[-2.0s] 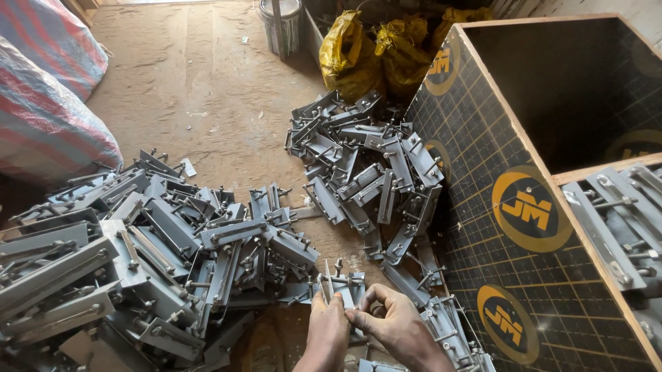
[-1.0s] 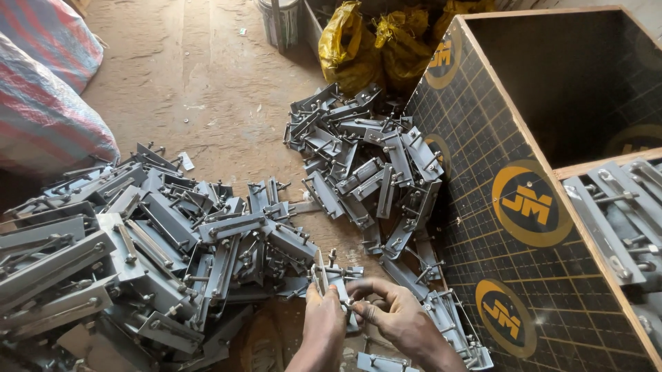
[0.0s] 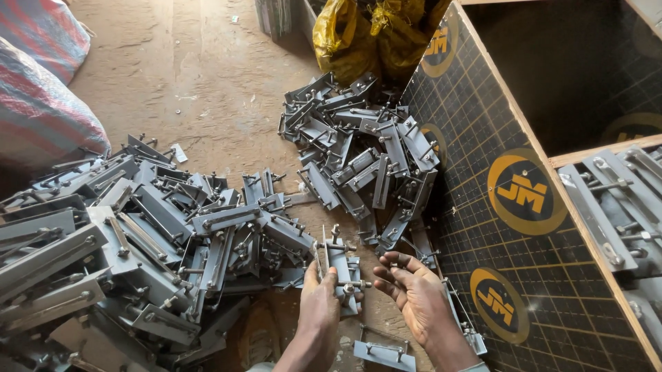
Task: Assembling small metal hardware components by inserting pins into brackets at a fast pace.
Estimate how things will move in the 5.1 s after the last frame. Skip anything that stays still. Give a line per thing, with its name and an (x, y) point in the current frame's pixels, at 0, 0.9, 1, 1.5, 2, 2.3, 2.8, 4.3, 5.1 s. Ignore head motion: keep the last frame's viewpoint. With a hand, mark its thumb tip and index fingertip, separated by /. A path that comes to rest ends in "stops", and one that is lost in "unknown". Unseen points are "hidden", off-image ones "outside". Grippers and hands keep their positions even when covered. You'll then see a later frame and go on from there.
grey metal bracket with bolts: (330, 265) (230, 233) (186, 228) (191, 194) stops
grey metal bracket with long bolts and nuts: hidden outside outside outside outside hidden hidden (334, 274) (318, 274)
left hand: (329, 268)/(313, 261) (242, 237)/(224, 233) (227, 228)/(178, 243) (327, 249)/(313, 238) (332, 252)/(322, 242) (328, 249)/(324, 241) (329, 252)/(328, 244) (332, 242)/(340, 259) (308, 240)/(329, 262)
right hand: (394, 271)/(386, 258) (377, 271)/(370, 268) (376, 270)/(369, 268) (392, 268)/(385, 259) (356, 308)/(345, 308) (336, 306)/(330, 309) (334, 308)/(334, 310) (378, 284)/(372, 298) (371, 289)/(363, 274)

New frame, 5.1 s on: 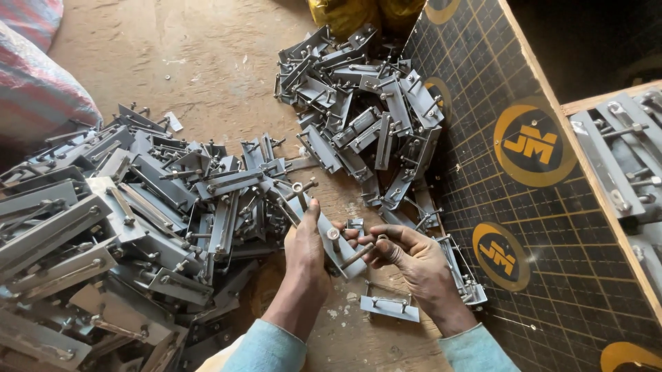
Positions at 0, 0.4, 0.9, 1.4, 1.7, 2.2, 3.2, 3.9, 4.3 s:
left hand: (313, 200)/(334, 221) (312, 202)/(340, 224) (319, 207)/(338, 224) (319, 208)/(345, 228) (319, 209)/(344, 229) (321, 211)/(345, 231) (319, 215)/(339, 228) stops
right hand: (378, 245)/(369, 232) (369, 254)/(367, 237) (364, 261)/(358, 243) (369, 260)/(363, 239) (371, 259)/(365, 244) (378, 247)/(368, 270) (375, 254)/(358, 246) (374, 256)/(362, 246) (374, 254)/(362, 253)

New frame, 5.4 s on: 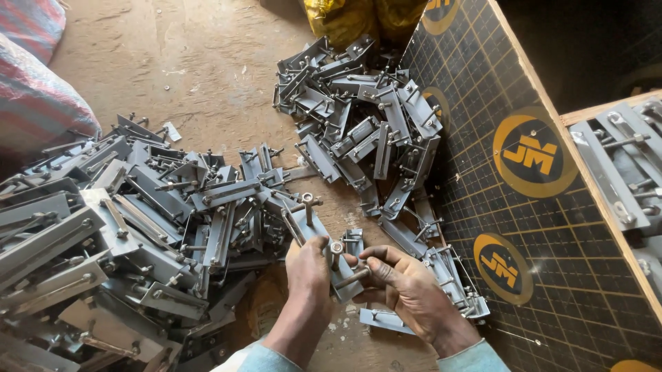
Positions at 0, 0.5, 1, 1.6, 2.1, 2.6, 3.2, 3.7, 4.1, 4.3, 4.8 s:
grey metal bracket with long bolts and nuts: (326, 251) (325, 250) (336, 261) (332, 257) (329, 253) (325, 251) (325, 255) (327, 259) (320, 253) (317, 253) (322, 255)
left hand: (324, 244)/(326, 239) (323, 244)/(337, 237) (337, 261)/(342, 249) (335, 254)/(348, 246) (328, 246)/(345, 241) (325, 244)/(344, 241) (327, 248)/(342, 245) (328, 247)/(341, 244) (321, 247)/(332, 242) (320, 245)/(329, 240) (320, 247)/(327, 240)
right hand: (372, 261)/(360, 255) (373, 260)/(359, 250) (361, 268)/(358, 269) (373, 256)/(350, 250) (377, 257)/(354, 247) (373, 263)/(357, 247) (367, 262)/(355, 250) (359, 265)/(348, 253) (371, 261)/(358, 249) (369, 263)/(356, 252) (368, 263)/(353, 253)

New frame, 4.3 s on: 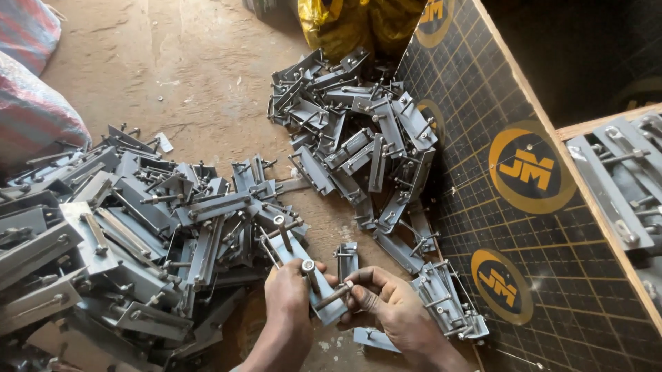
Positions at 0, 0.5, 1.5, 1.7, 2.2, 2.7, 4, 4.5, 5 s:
grey metal bracket with long bolts and nuts: (306, 273) (312, 276) (312, 274) (319, 278) (317, 272) (319, 273) (325, 279) (319, 274) (326, 279)
left hand: (310, 265)/(320, 259) (309, 266)/(317, 260) (307, 264)/(322, 262) (313, 267)/(329, 263) (314, 268)/(319, 269) (312, 267)/(324, 270) (316, 271)/(328, 276) (315, 266)/(329, 267) (318, 272)/(322, 275)
right hand: (361, 285)/(348, 272) (360, 285)/(345, 273) (352, 292)/(336, 283) (364, 277)/(348, 295) (362, 284)/(343, 265) (366, 284)/(356, 278) stops

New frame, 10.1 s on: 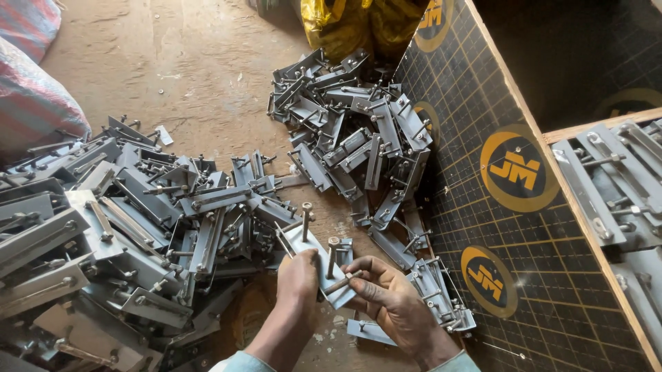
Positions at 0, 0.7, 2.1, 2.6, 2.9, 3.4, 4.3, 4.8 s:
left hand: (313, 256)/(319, 256) (311, 255)/(315, 252) (324, 260)/(327, 264) stops

